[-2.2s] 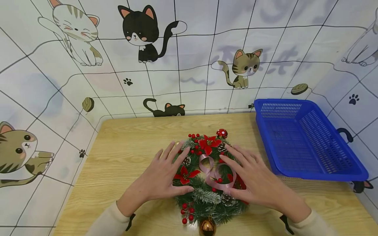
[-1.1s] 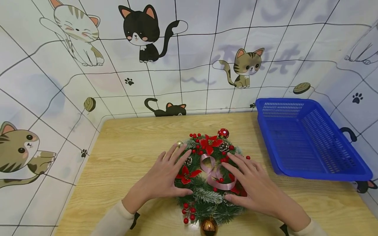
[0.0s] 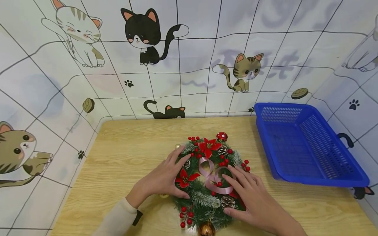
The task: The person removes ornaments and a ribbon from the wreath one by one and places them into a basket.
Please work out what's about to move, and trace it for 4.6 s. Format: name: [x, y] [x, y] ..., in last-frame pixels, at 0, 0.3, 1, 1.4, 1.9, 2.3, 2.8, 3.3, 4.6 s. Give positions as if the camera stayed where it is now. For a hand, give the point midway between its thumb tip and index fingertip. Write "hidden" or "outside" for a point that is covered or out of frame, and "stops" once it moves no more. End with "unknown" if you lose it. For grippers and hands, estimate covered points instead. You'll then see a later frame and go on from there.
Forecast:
Christmas wreath with red flowers and pink ribbon: [209, 181] [210, 181] [209, 180] [210, 179] [209, 176] [208, 173] stops
shiny copper ball ornament: [207, 230] [207, 230] [207, 230] [207, 230] [207, 230] [238, 213] [240, 208] [245, 201] [249, 188]
left hand: [193, 175] [193, 176] [192, 177] [193, 178] [193, 179] [194, 181] [196, 178] [196, 178] [189, 182]
right hand: [225, 192] [227, 194] [228, 192] [230, 194] [233, 193] [235, 201] [236, 206] [239, 201] [245, 185]

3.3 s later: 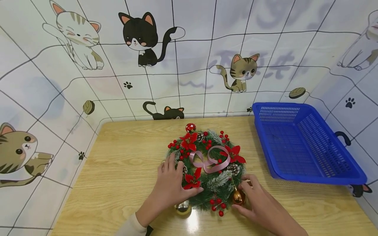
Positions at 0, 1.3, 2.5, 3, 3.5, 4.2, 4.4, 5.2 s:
shiny copper ball ornament: [238, 197] [243, 184] [257, 171] [266, 166] [277, 161] [288, 159] [290, 159] [296, 159]
left hand: [194, 177] [187, 182] [190, 179] [190, 179] [190, 181] [187, 181] stops
right hand: [236, 199] [243, 184] [258, 170] [268, 165] [279, 161] [289, 160] [291, 160] [298, 159]

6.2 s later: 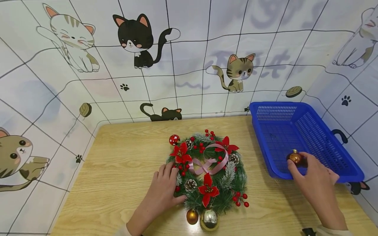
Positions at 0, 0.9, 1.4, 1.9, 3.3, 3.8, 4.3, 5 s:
shiny copper ball ornament: [294, 159] [277, 162] stops
right hand: [297, 159] [295, 158] [291, 161] [284, 167] [262, 177] [255, 181] [248, 185] [238, 190]

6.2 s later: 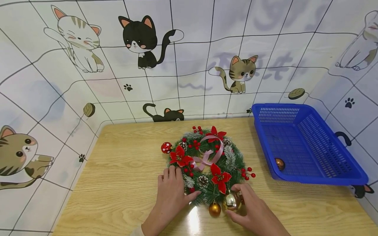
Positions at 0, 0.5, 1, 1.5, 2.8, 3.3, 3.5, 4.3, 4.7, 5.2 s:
large shiny pale gold ball ornament: [232, 201] [236, 197] [238, 192] [243, 185] [255, 178] [263, 174] [267, 172] [276, 169] [285, 168] [290, 168]
left hand: [191, 183] [192, 183] [192, 181] [193, 184] [187, 174] [188, 175] [187, 177] [188, 180] stops
right hand: [230, 202] [234, 198] [238, 192] [244, 186] [257, 178] [266, 175] [270, 172] [279, 169] [286, 167] [291, 167]

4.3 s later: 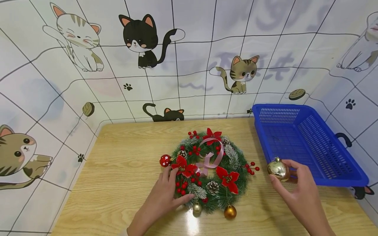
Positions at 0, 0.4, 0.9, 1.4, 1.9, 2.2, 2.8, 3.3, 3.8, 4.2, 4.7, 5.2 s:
large shiny pale gold ball ornament: [278, 170] [287, 169] [291, 169] [295, 169] [299, 169] [300, 168] [304, 167] [301, 167] [298, 169] [292, 171] stops
left hand: [188, 181] [189, 183] [189, 184] [190, 184] [191, 186] [191, 187] [192, 188] [192, 189] [189, 193] [188, 192] [186, 187] [184, 182]
right hand: [280, 170] [287, 168] [292, 168] [296, 167] [299, 167] [300, 166] [303, 165] [301, 164] [299, 165] [300, 165] [298, 168] [289, 177]

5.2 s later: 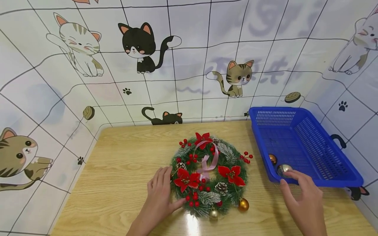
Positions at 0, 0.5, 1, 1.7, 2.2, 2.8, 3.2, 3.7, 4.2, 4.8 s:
small matte orange-gold ball ornament: [243, 205] [243, 205] [243, 205] [240, 204] [238, 201] [239, 200] [242, 196] [248, 194] [253, 187] [264, 181]
right hand: [285, 177] [272, 183] [262, 187] [246, 199] [242, 203] [243, 205] [247, 203] [251, 199] [255, 190] [265, 183]

